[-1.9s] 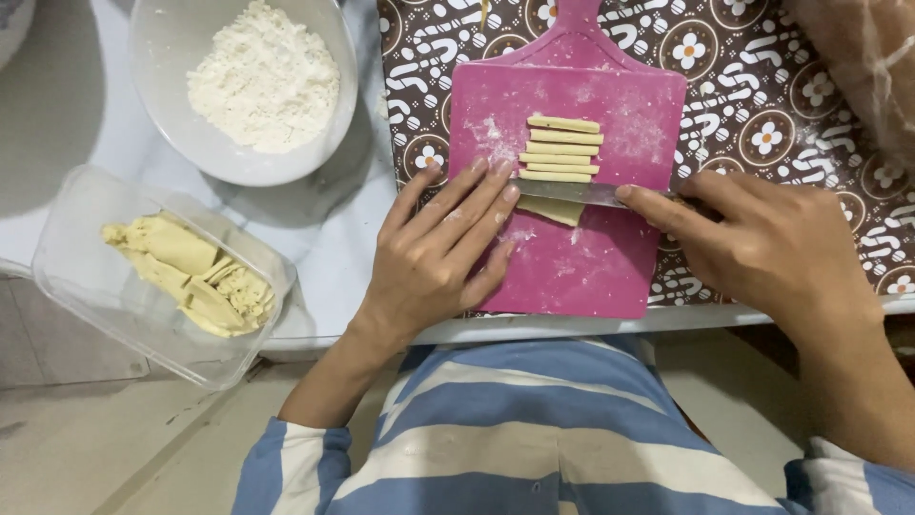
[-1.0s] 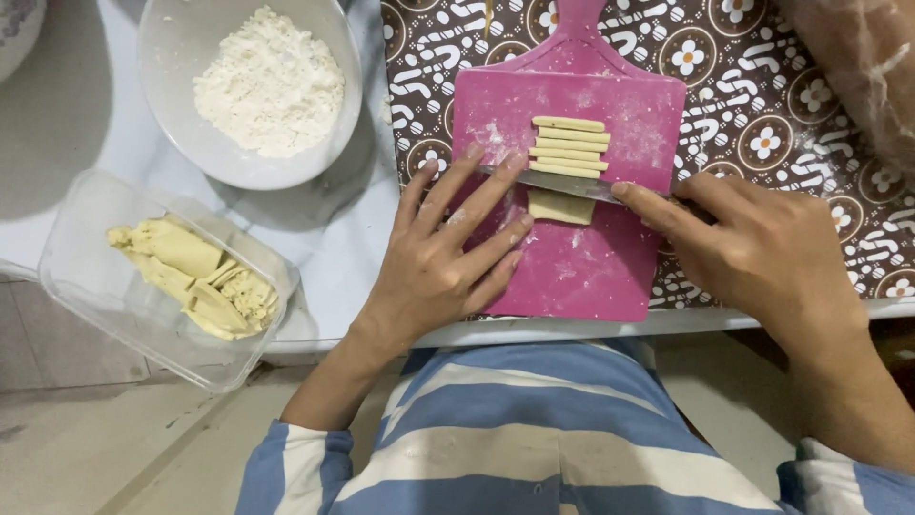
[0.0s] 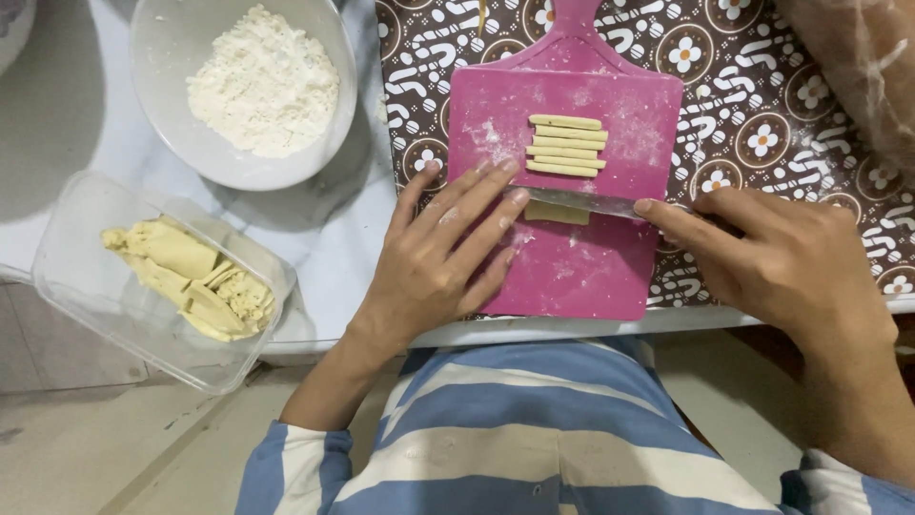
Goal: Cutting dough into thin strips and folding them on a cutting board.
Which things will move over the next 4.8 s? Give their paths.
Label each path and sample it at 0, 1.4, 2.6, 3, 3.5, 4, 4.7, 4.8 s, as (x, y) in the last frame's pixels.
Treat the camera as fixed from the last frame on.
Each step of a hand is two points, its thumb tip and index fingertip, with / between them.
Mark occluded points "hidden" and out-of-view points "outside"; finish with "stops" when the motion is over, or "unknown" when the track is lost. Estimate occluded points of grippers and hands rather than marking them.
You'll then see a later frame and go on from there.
kitchen knife: (620, 207) (614, 219) (602, 214) (611, 213) (602, 205) (597, 196) (630, 217) (627, 214)
thin dough strip: hidden (558, 198) (553, 194) (560, 194) (564, 185) stops
left hand: (514, 241)/(524, 196) (512, 242)/(527, 208) (506, 241)/(517, 206) (506, 242)/(520, 206) (506, 240)/(517, 206) (504, 237)/(516, 198) (544, 271)/(544, 227) (543, 268)/(543, 223)
right hand: (713, 216)/(646, 204) (687, 226)/(628, 214) (673, 222)/(619, 208) (679, 219)/(627, 206) (665, 215)/(617, 201) (653, 210)/(612, 196) (706, 228)/(653, 216) (704, 227)/(649, 213)

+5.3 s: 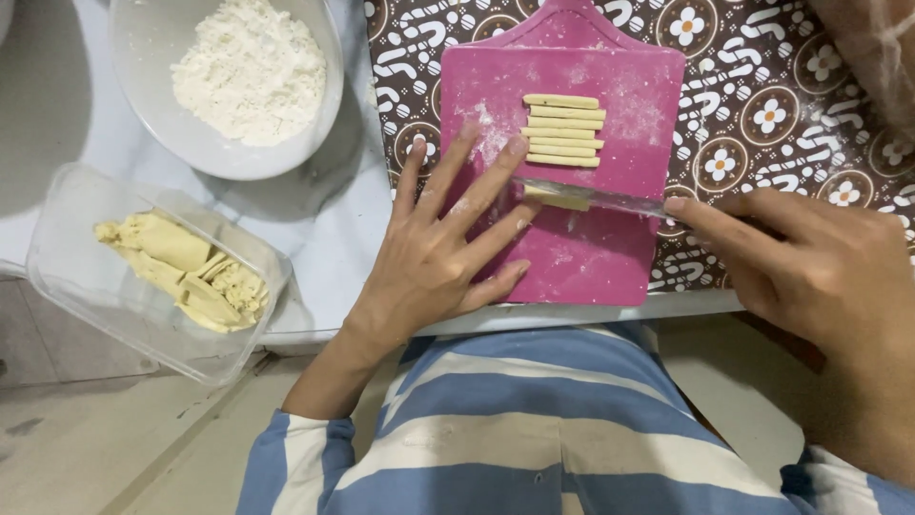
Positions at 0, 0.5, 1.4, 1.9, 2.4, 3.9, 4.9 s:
kitchen knife: (640, 206) (654, 228) (625, 213) (614, 209) (609, 209) (606, 194) (599, 189)
thin dough strip: hidden (560, 190) (560, 189) (558, 188) (558, 188) (558, 175) (559, 168)
left hand: (536, 254)/(526, 213) (536, 246)/(526, 182) (522, 242)/(522, 183) (520, 247)/(531, 200) (522, 246)/(529, 196) (514, 237)/(519, 185) (508, 226)/(497, 222)
right hand: (720, 220)/(674, 202) (747, 252)/(694, 216) (693, 225)/(644, 210) (689, 217)/(633, 206) (693, 220)/(630, 204) (677, 202)/(625, 194) (653, 208)/(616, 185)

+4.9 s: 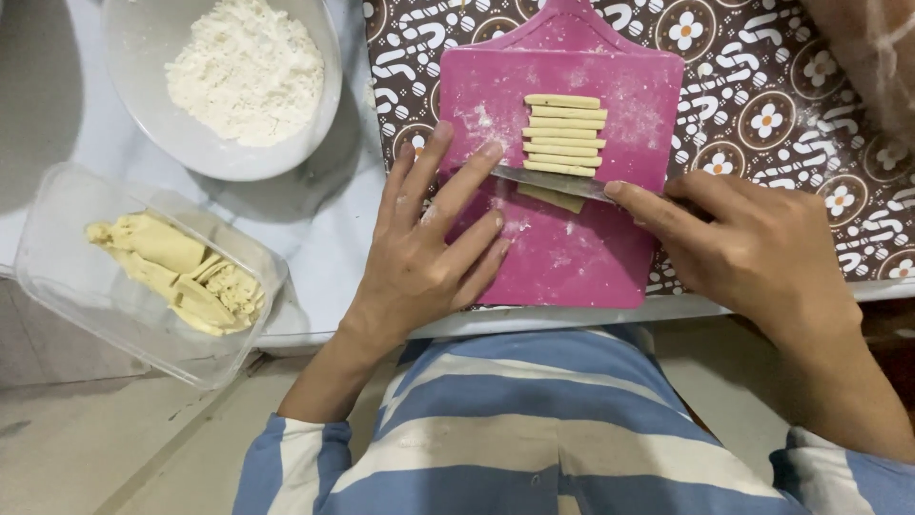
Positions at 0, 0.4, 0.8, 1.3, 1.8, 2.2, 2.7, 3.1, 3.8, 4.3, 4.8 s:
kitchen knife: (598, 190) (590, 202) (658, 217) (666, 225) (650, 226) (616, 216) (612, 215) (609, 211) (616, 211) (599, 204) (587, 202)
left hand: (508, 227)/(496, 222) (515, 231)/(510, 214) (519, 234)/(515, 200) (521, 238)/(522, 199) (515, 236)/(517, 178) (521, 251)/(529, 202) (523, 260)/(525, 206) (526, 260)/(525, 199) (526, 259)/(523, 197) (513, 247)/(508, 187) (515, 251)/(517, 196)
right hand: (652, 209)/(616, 187) (657, 213)/(610, 194) (735, 237)/(694, 212) (753, 257)/(706, 221) (736, 246)/(689, 223) (706, 218)/(635, 216) (690, 229)/(632, 215) (687, 228)/(631, 208) (702, 233)/(640, 206) (664, 225)/(612, 197) (659, 220)/(603, 198)

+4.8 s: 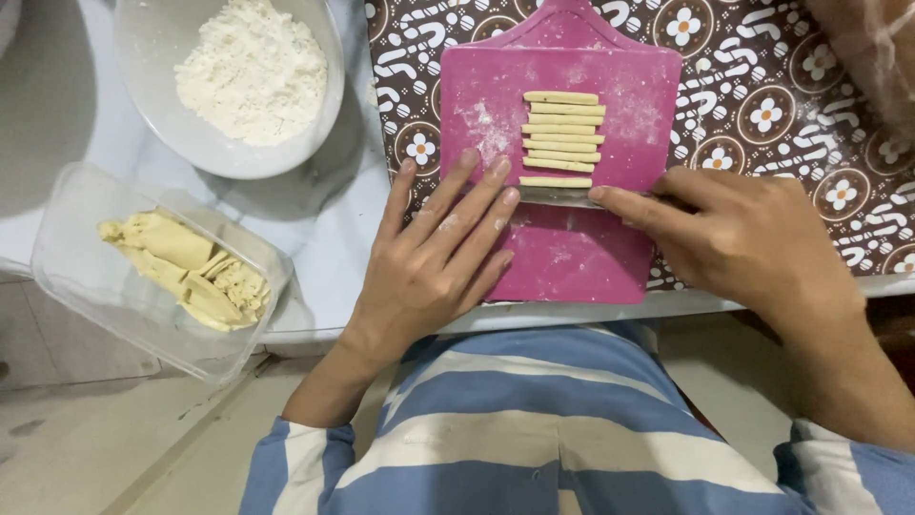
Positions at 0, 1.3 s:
kitchen knife: (586, 197) (679, 144)
thin dough strip: (555, 182) (572, 172)
left hand: (513, 245)/(515, 191) (557, 245)/(557, 197)
right hand: (658, 215)/(601, 193) (751, 167)/(732, 134)

